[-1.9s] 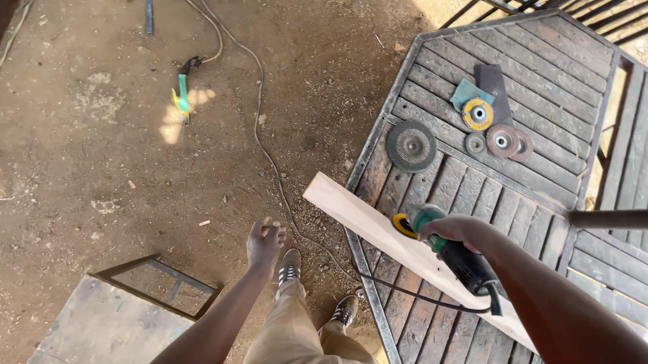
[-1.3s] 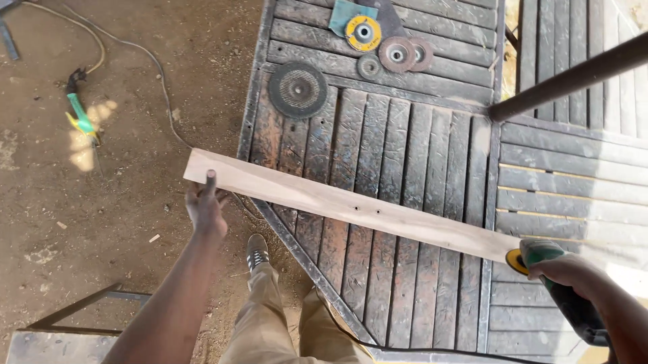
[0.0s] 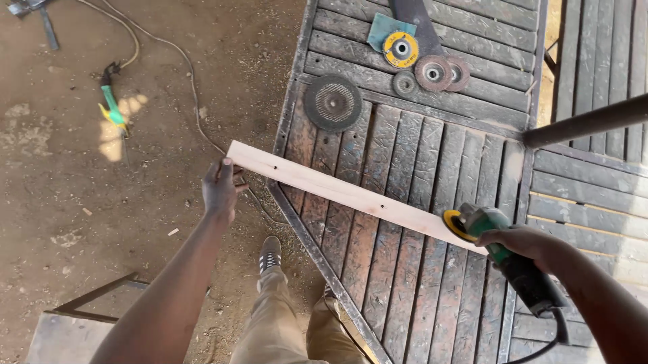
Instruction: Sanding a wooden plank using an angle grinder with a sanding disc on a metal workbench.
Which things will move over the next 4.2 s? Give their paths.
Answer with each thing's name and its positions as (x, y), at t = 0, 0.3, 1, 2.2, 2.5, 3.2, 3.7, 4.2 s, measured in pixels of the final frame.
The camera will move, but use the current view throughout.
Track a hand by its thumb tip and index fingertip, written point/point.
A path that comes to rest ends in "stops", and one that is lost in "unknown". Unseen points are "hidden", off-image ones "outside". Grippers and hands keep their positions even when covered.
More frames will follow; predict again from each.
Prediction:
long wooden plank: (425, 222) (485, 242) stops
green angle grinder with yellow disc: (503, 251) (329, 175) (311, 204) (398, 268) (326, 244) (277, 199) (310, 199) (491, 264)
left hand: (229, 163)/(233, 159) (213, 231)/(219, 224) (161, 221)/(166, 222) (227, 156)/(232, 147) (235, 157)/(222, 148) (226, 237)/(235, 208) (255, 227)/(276, 197) (457, 290)/(459, 258)
right hand: (477, 245)/(483, 249) (301, 178)/(317, 173) (293, 218)/(319, 208) (377, 250)/(385, 261) (309, 233)/(321, 236) (254, 177)/(260, 191) (301, 180)/(301, 189) (488, 245)/(469, 259)

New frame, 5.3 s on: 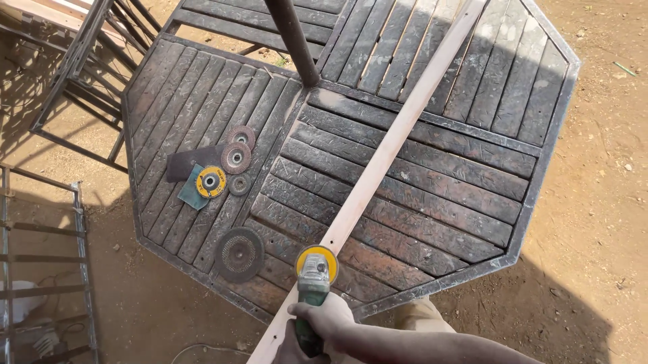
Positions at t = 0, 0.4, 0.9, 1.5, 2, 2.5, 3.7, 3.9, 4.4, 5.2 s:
green angle grinder with yellow disc: (312, 296) (415, 149) (407, 125) (269, 359) (285, 363) outside (379, 198) (403, 155) (377, 204) (478, 22)
right hand: (290, 308)/(304, 310) (397, 150)/(405, 167) (387, 129)/(397, 141) outside outside outside (360, 205)/(375, 215) (385, 160)/(395, 173) (366, 212)/(377, 218) (464, 24)/(469, 41)

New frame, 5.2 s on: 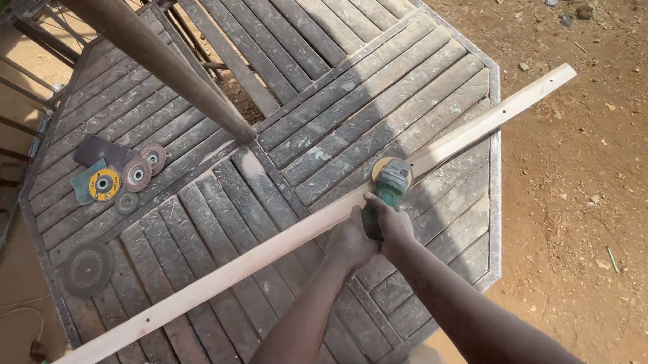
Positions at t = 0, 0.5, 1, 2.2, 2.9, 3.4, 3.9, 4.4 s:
green angle grinder with yellow disc: (385, 196) (218, 324) (369, 223) (354, 233) (572, 81) (497, 150) (558, 122) (397, 284)
left hand: (383, 244)/(363, 223) (204, 352)/(220, 339) (385, 269)/(359, 249) unknown
right hand: (365, 193)/(371, 207) (189, 350)/(215, 350) (351, 227)/(358, 237) (344, 246)/(356, 251) (552, 79)/(551, 101) (512, 155)/(502, 158) (544, 126)/(550, 127) (417, 300)/(408, 291)

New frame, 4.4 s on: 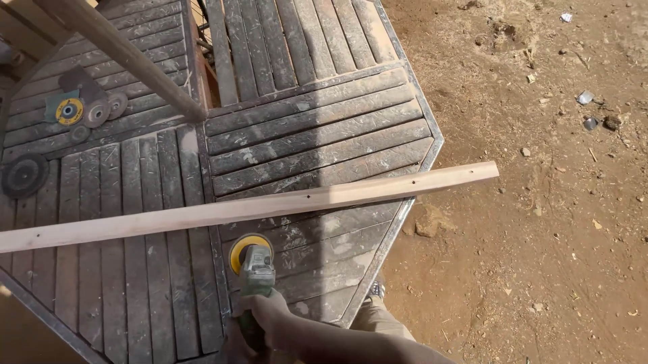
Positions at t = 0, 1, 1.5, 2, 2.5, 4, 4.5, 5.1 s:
long wooden plank: (202, 215) (202, 215) (231, 205) (226, 239) (165, 288) (185, 291) (190, 292) (192, 293)
green angle grinder with yellow disc: (256, 288) (478, 331) outside (620, 358) (556, 342) outside outside outside
left hand: (270, 325)/(249, 317) (318, 310)/(309, 298) (396, 195)/(396, 170) (369, 247)/(373, 224) (290, 320)/(293, 294) (349, 319)/(346, 302) stops
right hand: (243, 306)/(251, 297) (484, 309)/(480, 310) (624, 349)/(612, 331) (632, 341)/(616, 330) (555, 329)/(546, 324) outside outside outside/(373, 359)

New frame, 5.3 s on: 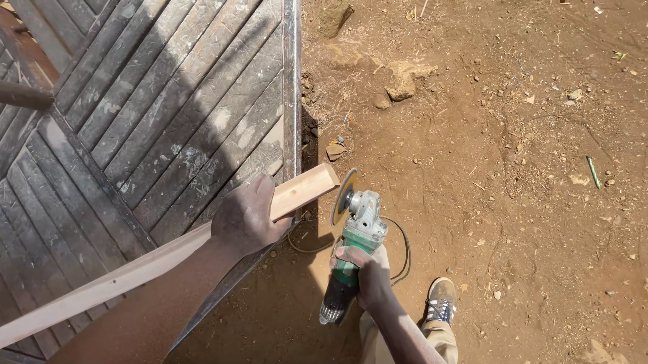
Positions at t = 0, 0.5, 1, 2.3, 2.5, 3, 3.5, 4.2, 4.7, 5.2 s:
long wooden plank: (116, 282) (111, 283) (99, 287) (107, 281) (109, 284) (111, 283) (119, 287) (125, 317) (129, 309) (123, 312)
green angle grinder with yellow disc: (352, 253) (391, 285) (414, 217) (410, 220) (412, 224) (421, 227) (450, 305) (476, 321) (443, 279) (401, 218)
left hand: (288, 219)/(269, 200) (292, 217)/(274, 200) (288, 217)/(274, 202) (293, 215)/(282, 196) (293, 215)/(281, 196) (299, 218)/(285, 194) (303, 220)/(286, 196) (315, 232)/(293, 214) (287, 201)/(272, 211) (285, 193)/(272, 207)
right hand: (335, 252)/(343, 253) (373, 284)/(381, 279) (390, 224)/(399, 215) (386, 230)/(394, 222) (390, 235)/(398, 224) (399, 235)/(409, 225) (434, 329)/(444, 322) (451, 326)/(460, 315) (421, 289)/(427, 271) (375, 220)/(385, 215)

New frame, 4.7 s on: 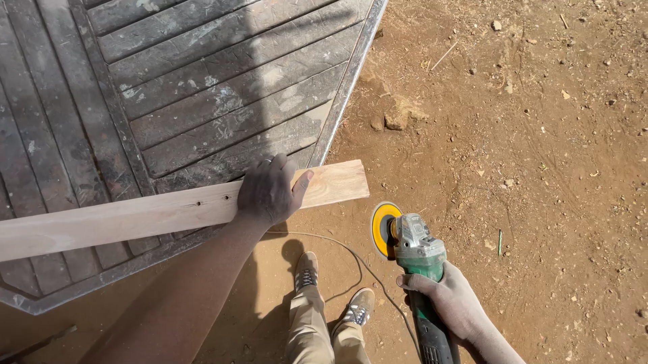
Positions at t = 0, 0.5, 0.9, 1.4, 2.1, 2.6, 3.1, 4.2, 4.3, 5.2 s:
long wooden plank: (116, 220) (107, 221) (118, 221) (115, 222) (112, 221) (115, 220) (121, 221) (120, 208) (122, 206) (112, 186)
green angle grinder with yellow disc: (421, 280) (405, 224) (436, 262) (407, 223) (407, 230) (412, 239) (417, 297) (421, 350) (420, 341) (414, 255)
left hand: (309, 175)/(291, 179) (310, 168)/(289, 175) (306, 168)/(292, 171) (306, 167)/(292, 171) (311, 166)/(291, 173) (307, 168)/(293, 171) (325, 199)/(305, 161) (324, 191)/(315, 155) (325, 208)/(325, 159) (317, 182)/(312, 161)
right hand: (403, 283)/(408, 271) (384, 218)/(389, 217) (417, 269)/(425, 262) (387, 222)/(394, 221) (389, 229)/(394, 227) (391, 239)/(401, 235) (400, 312)/(406, 305) outside/(408, 363) unknown

